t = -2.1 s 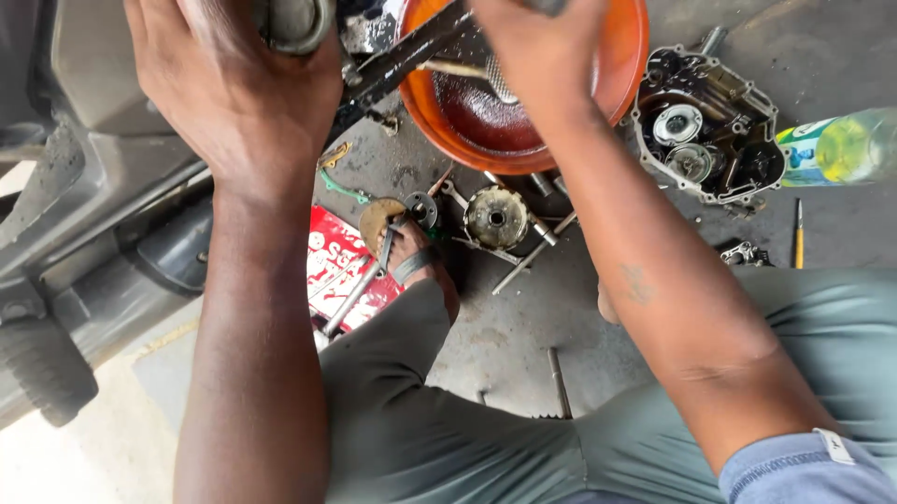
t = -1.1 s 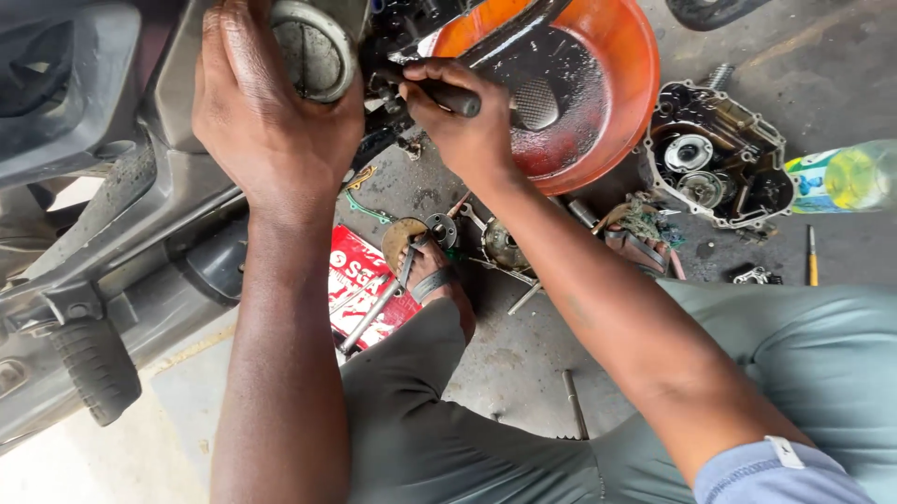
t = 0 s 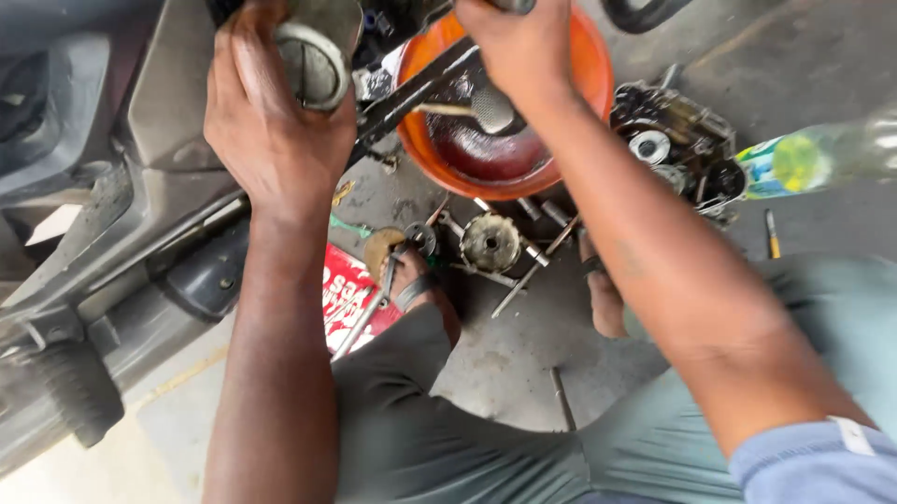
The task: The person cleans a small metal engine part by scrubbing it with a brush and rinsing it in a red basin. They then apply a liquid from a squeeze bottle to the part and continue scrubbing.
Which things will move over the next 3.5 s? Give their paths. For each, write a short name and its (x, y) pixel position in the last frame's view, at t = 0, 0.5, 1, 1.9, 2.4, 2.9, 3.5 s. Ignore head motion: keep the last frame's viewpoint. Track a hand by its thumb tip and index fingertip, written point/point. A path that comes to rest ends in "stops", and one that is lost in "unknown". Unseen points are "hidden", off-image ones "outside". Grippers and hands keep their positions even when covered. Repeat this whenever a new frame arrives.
small squeeze bottle with blue nozzle: (313, 59) (322, 35) (403, 147) (692, 284) (684, 277) stops
brush with dark handle: hidden (742, 15) (667, 170) (610, 290) stops
yellow screwdriver with green handle: (772, 237) (772, 237) (772, 237) (772, 237) (760, 295) (797, 314) (626, 115)
left hand: (326, 74)/(269, 11) (323, 48)/(279, 41) (400, 189)/(371, 166) (526, 295)/(516, 278) (511, 292)/(502, 281) (504, 277)/(492, 267) (419, 94)/(422, 86)

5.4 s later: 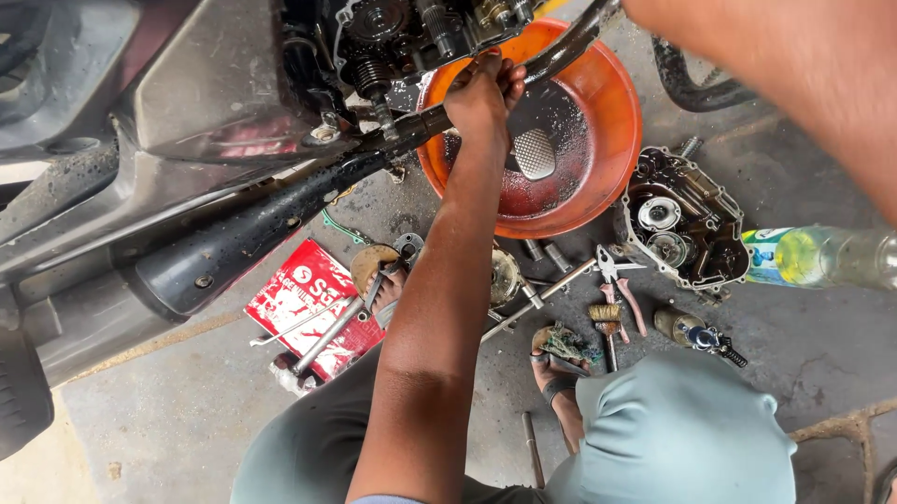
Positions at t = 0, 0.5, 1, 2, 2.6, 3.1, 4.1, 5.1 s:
yellow screwdriver with green handle: hidden (607, 10) (847, 297) outside (842, 472) stops
small rectangular metal mesh filter: hidden hidden (502, 70) (576, 245) (724, 289) (751, 310) (818, 269) (846, 260)
left hand: (493, 55)/(500, 57) (494, 40)/(500, 49) (497, 95)/(500, 99) (555, 264)/(558, 259) (679, 303)/(710, 286) (696, 315)/(740, 306) (841, 261)/(805, 259) (871, 260)/(834, 243)

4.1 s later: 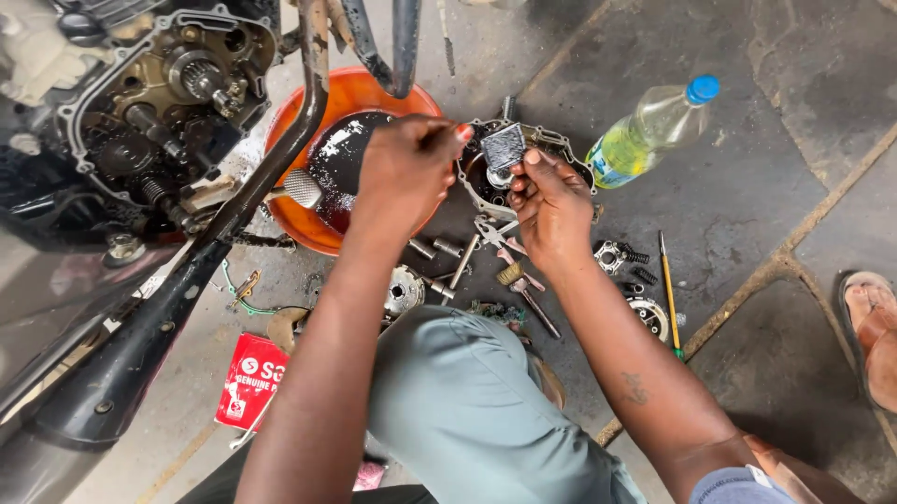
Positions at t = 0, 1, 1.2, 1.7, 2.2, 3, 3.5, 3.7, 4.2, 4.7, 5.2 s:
small rectangular metal mesh filter: (503, 147) (477, 132) (473, 127) (470, 116) (468, 118) (454, 116) (425, 149) (410, 180) (392, 210) (374, 215) (370, 207)
left hand: (462, 136)/(460, 147) (450, 126)/(442, 128) (445, 131)/(438, 134) (449, 128)/(438, 133) (443, 128)/(436, 129) (428, 123)/(423, 128) (395, 150)/(399, 151) (388, 184)/(388, 185) (369, 220)/(375, 216) (356, 225)/(363, 223) (360, 227)/(361, 220)
right hand: (535, 154)/(529, 155) (450, 159)/(493, 90) (445, 157)/(483, 86) (462, 131)/(472, 103) (462, 129)/(470, 103) (458, 117)/(455, 117) (431, 144)/(437, 115) (427, 161)/(440, 125) (395, 197)/(427, 156) (378, 201)/(406, 163) (380, 223)/(398, 173)

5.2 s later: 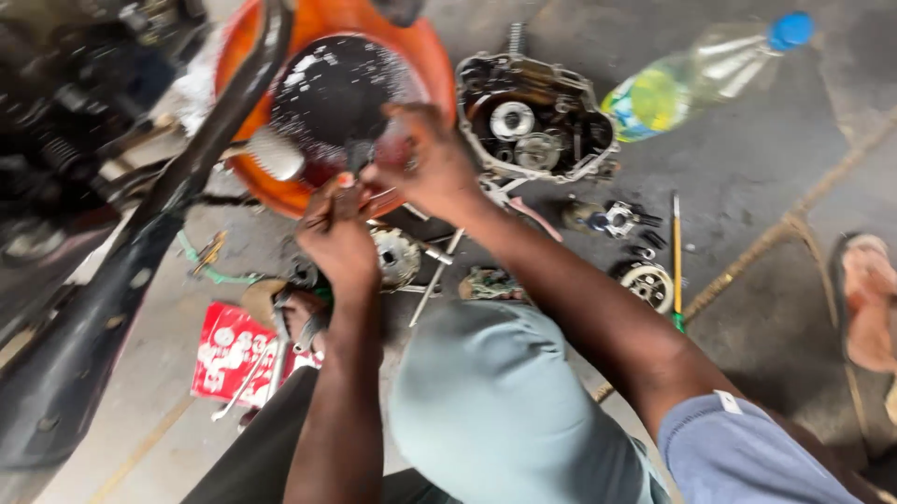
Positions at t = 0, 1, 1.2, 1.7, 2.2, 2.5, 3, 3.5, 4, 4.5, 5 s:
brush with dark handle: hidden (512, 236) (510, 236) (514, 234) (469, 161) (411, 152) (301, 82) (300, 59) (345, 107) (362, 104) (364, 113)
small rectangular metal mesh filter: (359, 157) (314, 181) (318, 187) (322, 187) (300, 183) (287, 181) (265, 177) (301, 159) hidden hidden hidden
red plastic basin: (334, 102) (334, 102) (334, 102) (334, 102) (325, 110) (308, 111) (294, 120) stops
left hand: (348, 184)/(348, 174) (300, 202)/(308, 198) (302, 203)/(314, 202) (308, 196)/(319, 196) (364, 220)/(363, 214) (287, 232)/(285, 212) (251, 186)/(254, 184) (291, 171)/(301, 170) (326, 155)/(331, 156) (336, 159)/(339, 163) (337, 162)/(340, 171)
right hand: (372, 178)/(393, 111) (528, 258)/(519, 239) (530, 254)/(528, 246) (529, 269)/(540, 249) (497, 163)/(487, 161) (449, 176)/(425, 145) (325, 101)/(329, 95) (322, 81)/(327, 75) (365, 124)/(364, 116) (375, 126)/(378, 117) (374, 140)/(369, 135)

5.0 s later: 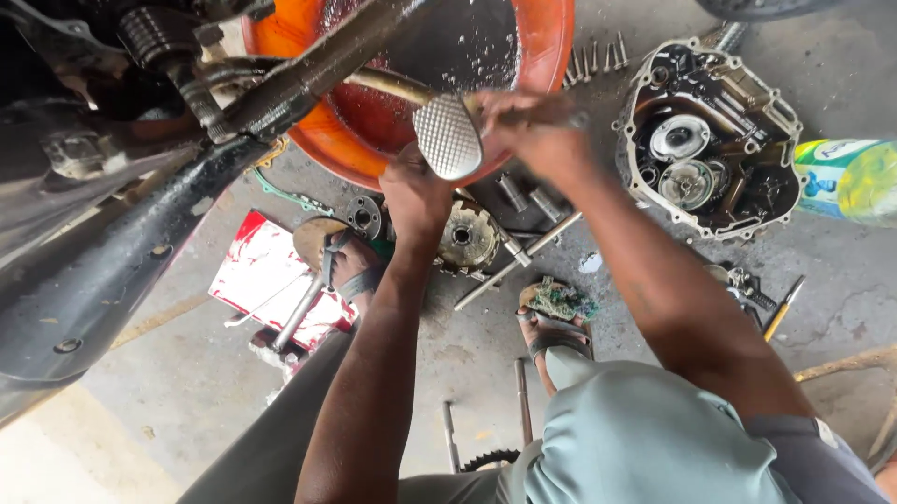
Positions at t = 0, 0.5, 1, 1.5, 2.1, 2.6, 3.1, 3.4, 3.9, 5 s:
brush with dark handle: (523, 118) (525, 135) (511, 125) (532, 129) (540, 146) (554, 134) (560, 122) (563, 117) (576, 110) (567, 138)
left hand: (445, 147)/(441, 156) (430, 136)/(433, 138) (421, 142)/(426, 141) (439, 171)/(442, 151) (436, 154)/(437, 143) (423, 153)/(432, 155) (436, 162)/(440, 154) (441, 160)/(444, 160) (442, 168)/(451, 161) (462, 186)/(467, 163)
right hand: (495, 125)/(493, 120) (484, 132)/(487, 115) (492, 124)/(490, 111) (485, 130)/(494, 89) (480, 157)/(487, 112) (489, 155)/(492, 119) (498, 122)/(507, 102) (500, 117)/(510, 98) (512, 128)/(516, 109) (517, 126)/(520, 101)

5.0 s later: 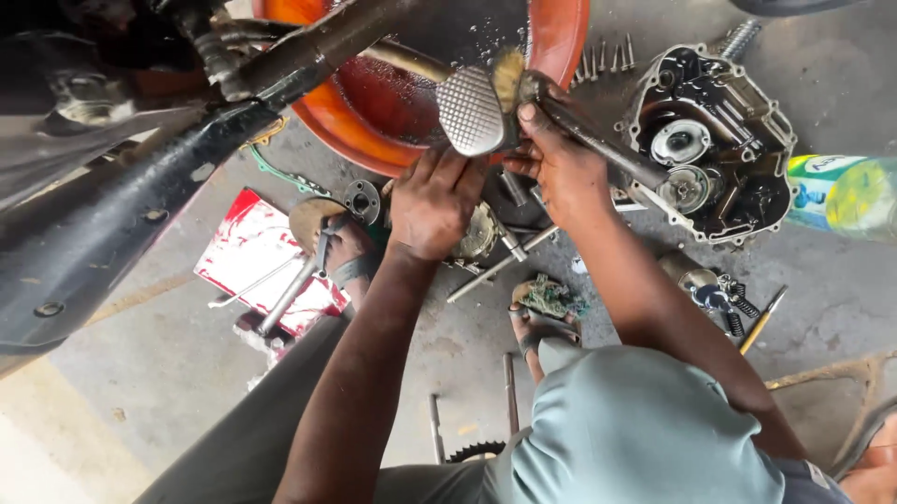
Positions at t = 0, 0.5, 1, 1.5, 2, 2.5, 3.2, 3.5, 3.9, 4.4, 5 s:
brush with dark handle: (577, 126) (562, 132) (569, 228) (557, 228) (536, 229) stops
small rectangular metal mesh filter: hidden hidden (449, 146) (465, 138) (481, 130) (498, 121) (509, 104) (499, 93) (608, 102) (590, 74) (583, 70)
left hand: (471, 166)/(479, 143) (483, 146)/(471, 109) (435, 113)/(443, 124) (434, 111)/(447, 108) (452, 119)/(447, 100) (484, 113)/(491, 106) (466, 95)/(458, 73) (491, 107)/(490, 111) (561, 99)/(580, 102) (553, 88)/(567, 74) (551, 80)/(564, 77)
right hand: (529, 110)/(533, 86) (511, 123)/(525, 88) (539, 242)/(540, 245) (546, 252)/(546, 256) (564, 251)/(562, 244) (529, 134)/(528, 122) (522, 108)/(528, 100) (515, 133)/(515, 87) (651, 107)/(659, 101) (629, 44)/(616, 59) (615, 32)/(610, 25)

